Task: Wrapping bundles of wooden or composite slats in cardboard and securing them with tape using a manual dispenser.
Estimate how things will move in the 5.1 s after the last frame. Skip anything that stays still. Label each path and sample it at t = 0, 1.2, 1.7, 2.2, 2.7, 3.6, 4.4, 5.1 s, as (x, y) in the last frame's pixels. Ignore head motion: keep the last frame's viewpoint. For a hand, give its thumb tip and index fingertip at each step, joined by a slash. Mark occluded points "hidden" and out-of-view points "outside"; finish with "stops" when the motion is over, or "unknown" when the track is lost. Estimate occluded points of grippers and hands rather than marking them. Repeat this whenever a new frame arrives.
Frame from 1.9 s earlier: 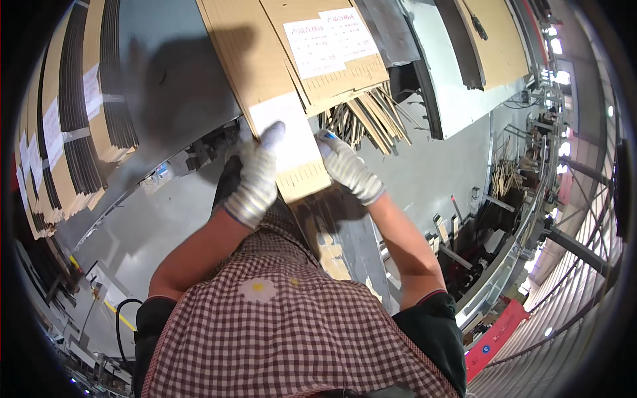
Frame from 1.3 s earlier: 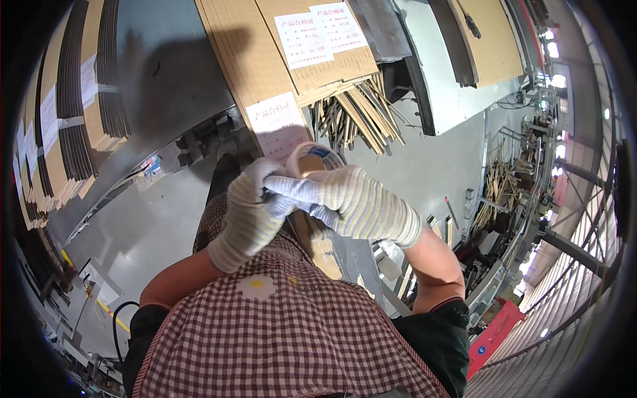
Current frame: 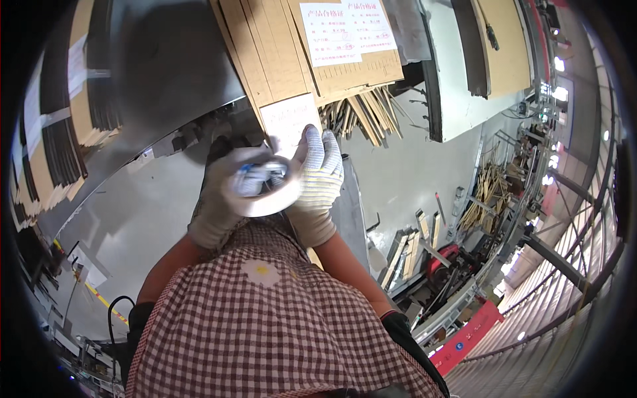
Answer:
cardboard-covered slat bundle with white label: (267, 70) (284, 128) (291, 139) (285, 135) (289, 134) (290, 125) (288, 134) (304, 147)
white tape roll with blue core: (263, 185) (352, 205) (344, 180) (349, 185) (348, 122) (316, 179) (333, 163) (346, 150)
left hand: (271, 171)/(274, 153) (267, 165)/(254, 139) (246, 105)/(270, 95) (247, 105)/(269, 92) (253, 82)/(266, 75) (264, 177)/(260, 178) (263, 137)/(261, 125) (304, 165)/(307, 133)
right hand: (283, 162)/(312, 130) (343, 211)/(343, 194) (317, 190)/(334, 166) (293, 224)/(332, 180) (349, 138)/(348, 111) (304, 191)/(288, 163) (272, 163)/(299, 129) (329, 158)/(326, 138)

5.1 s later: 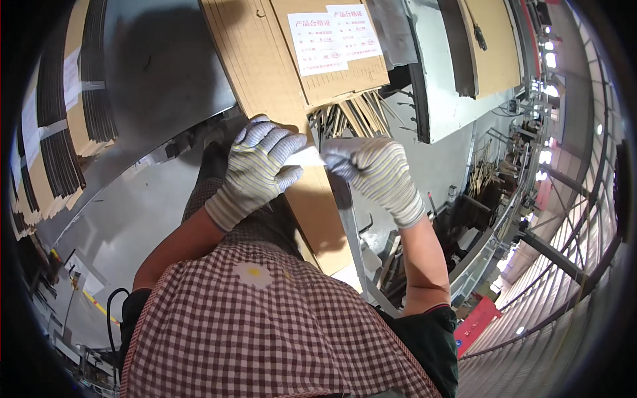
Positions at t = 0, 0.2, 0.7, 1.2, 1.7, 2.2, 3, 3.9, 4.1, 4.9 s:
cardboard-covered slat bundle with white label: (297, 154) (299, 158) (299, 188) (309, 209) (309, 209) (297, 177) (308, 209) (321, 237) (353, 293) (248, 321)
white tape roll with blue core: (336, 157) (327, 139) (335, 174) (324, 138) (333, 126) (338, 154) (334, 145) (393, 326) hidden hidden
left hand: (296, 172)/(299, 141) (300, 170)/(301, 140) (265, 147)/(257, 125) (277, 175)/(245, 134) (260, 143)/(256, 132) (280, 140)/(277, 124) (288, 164)/(297, 133) (343, 291)/(365, 275) (359, 311)/(395, 286) (246, 324)/(238, 304)
right hand: (320, 165)/(317, 146) (318, 137)/(315, 132) (335, 172)/(325, 161) (330, 183)/(295, 154) (314, 134)/(332, 119) (269, 164)/(294, 131) (326, 146)/(322, 134) (394, 321)/(406, 315) (398, 342)/(403, 338) (254, 286)/(256, 267)

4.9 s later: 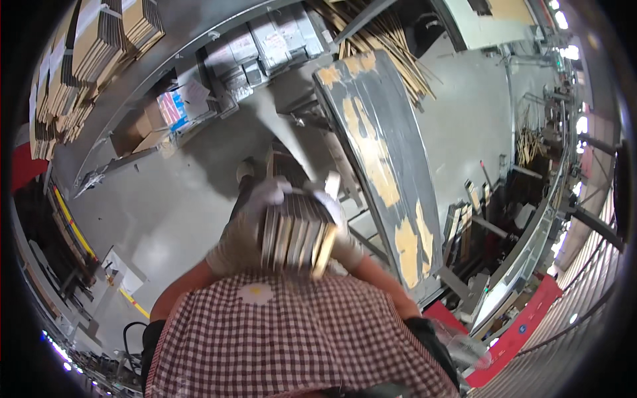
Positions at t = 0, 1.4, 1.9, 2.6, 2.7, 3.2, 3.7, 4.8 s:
cardboard-covered slat bundle with white label: (295, 227) (442, 136) outside outside stops
white tape roll with blue core: hidden hidden (365, 106) (365, 43) (365, 36) (363, 4) (365, 22) outside
left hand: (294, 248)/(281, 195) (387, 162)/(398, 127) (183, 42)/(213, 31) outside outside outside outside (413, 5)/outside
right hand: (307, 206)/(309, 188) (528, 242)/(539, 238) (355, 108)/(363, 89) (410, 166)/(413, 169) (414, 154)/(416, 158) outside outside (421, 12)/outside

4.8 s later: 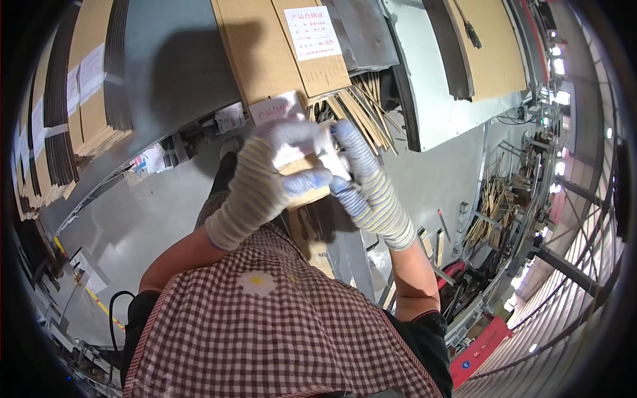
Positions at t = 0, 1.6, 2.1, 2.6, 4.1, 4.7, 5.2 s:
cardboard-covered slat bundle with white label: (257, 55) (251, 59) (253, 61) (274, 126) (280, 138) (287, 147) (286, 144)
white tape roll with blue core: (331, 151) (287, 150) (330, 138) (352, 217) (338, 204) (344, 235) (324, 168)
left hand: (322, 175)/(306, 131) (276, 155)/(276, 137) (292, 160)/(301, 140) (274, 182)/(266, 161) (250, 109)/(263, 100) (261, 103)/(271, 101) (253, 104)/(264, 97)
right hand: (333, 177)/(343, 120) (272, 162)/(304, 124) (321, 137)/(318, 129) (352, 218)/(341, 210) (291, 238)/(327, 192) (334, 233)/(337, 227) (310, 170)/(314, 150)

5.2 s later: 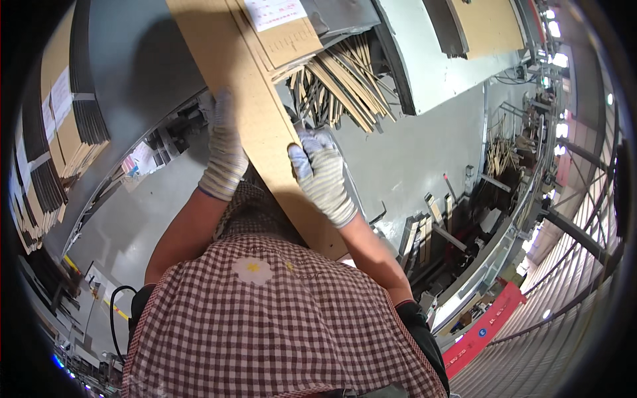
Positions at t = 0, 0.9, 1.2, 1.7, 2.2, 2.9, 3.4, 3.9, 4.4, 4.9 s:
cardboard-covered slat bundle with white label: (264, 124) (260, 108) (262, 111) (256, 102) (270, 109) (282, 155) (286, 191) (268, 136) (267, 138) (280, 175)
white tape roll with blue core: (311, 144) (307, 95) (347, 127) (264, 158) (317, 115) (311, 119) (261, 125) (295, 79) (280, 97) (265, 116)
left hand: (223, 88)/(238, 79) (245, 133)/(234, 115) (282, 136)/(280, 123) (262, 149)/(257, 128) (283, 144)/(281, 113) (240, 80)/(240, 69) (254, 154)/(234, 137) (246, 114)/(246, 101) (270, 101)/(274, 89) (252, 123)/(253, 103)
right hand: (294, 148)/(297, 126) (295, 115)/(308, 98) (254, 152)/(273, 102) (252, 146)/(275, 98) (310, 113)/(308, 107) (312, 122)/(295, 108) (263, 164)/(224, 145) (255, 130)/(276, 89) (253, 135)/(267, 87) (245, 148)/(271, 87)

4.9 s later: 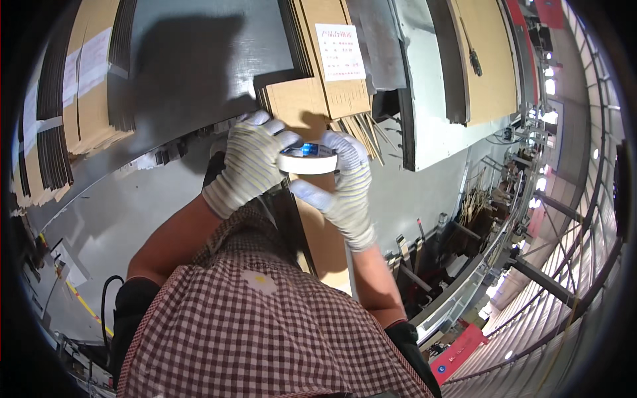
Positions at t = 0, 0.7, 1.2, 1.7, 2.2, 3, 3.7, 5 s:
cardboard-covered slat bundle with white label: (318, 214) (317, 209) (277, 201) (172, 141) hidden (92, 3) stops
cardboard-covered slat bundle with white label: (330, 30) (330, 30) (330, 30) (330, 30) (330, 30) outside outside (321, 60)
white tape roll with blue core: (308, 158) (329, 147) (342, 224) (291, 250) (104, 36) (334, 93) (340, 106) (354, 184)
left hand: (286, 158)/(291, 139) (287, 130)/(269, 100) (222, 111)/(249, 103) (121, 100)/(149, 76) (99, 171)/(79, 139) (282, 45)/(282, 51) (298, 61)/(289, 56) (332, 199)/(327, 182)
right hand: (292, 185)/(327, 139) (315, 142)/(314, 135) (337, 241)/(340, 227) (279, 277)/(285, 236) (91, 32)/(99, 26) (323, 95)/(326, 84) (324, 106)/(330, 100) (333, 213)/(321, 202)

